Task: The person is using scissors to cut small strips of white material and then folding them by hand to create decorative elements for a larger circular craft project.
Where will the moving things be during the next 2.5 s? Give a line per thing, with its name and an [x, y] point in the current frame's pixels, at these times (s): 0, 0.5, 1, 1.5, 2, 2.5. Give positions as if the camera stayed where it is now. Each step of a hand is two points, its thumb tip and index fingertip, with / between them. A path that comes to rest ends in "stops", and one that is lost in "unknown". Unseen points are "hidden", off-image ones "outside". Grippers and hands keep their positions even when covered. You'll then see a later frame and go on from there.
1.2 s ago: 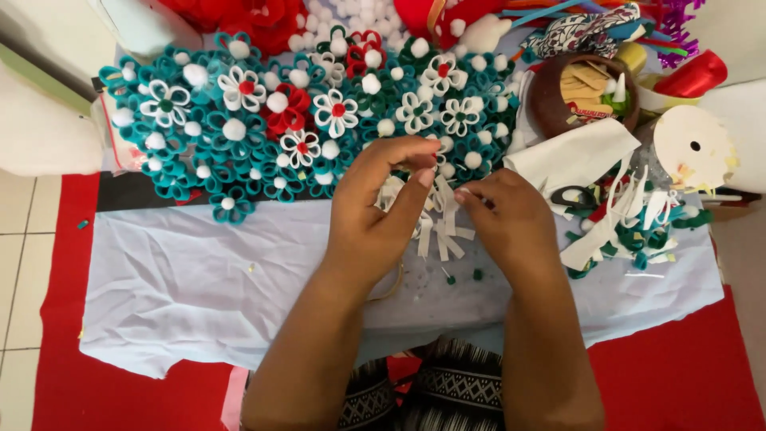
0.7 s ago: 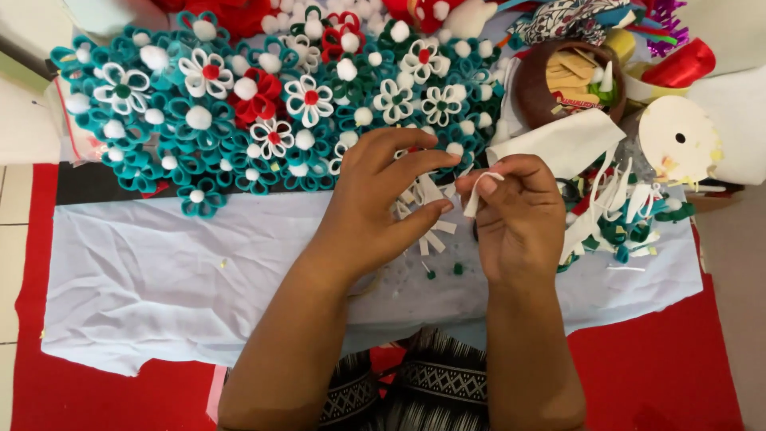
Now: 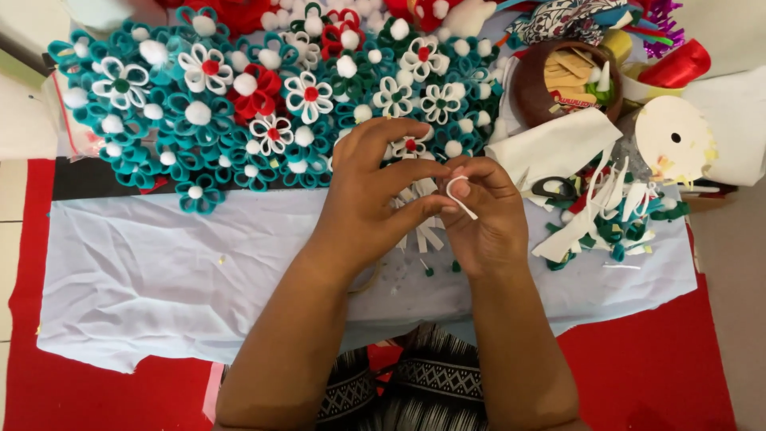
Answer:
small white felt strip: [452, 192] [445, 183] [442, 175] [443, 174] [413, 163] [440, 179]
left hand: [450, 198]/[449, 169] [453, 191]/[444, 178] [450, 182]/[434, 179] [448, 177]/[444, 166] [402, 164]/[410, 170] [429, 179]/[437, 183]
right hand: [455, 181]/[461, 177] [453, 178]/[455, 172] [461, 179]/[450, 165] [460, 170]/[453, 175] [471, 168]/[456, 166] [462, 165]/[453, 170]

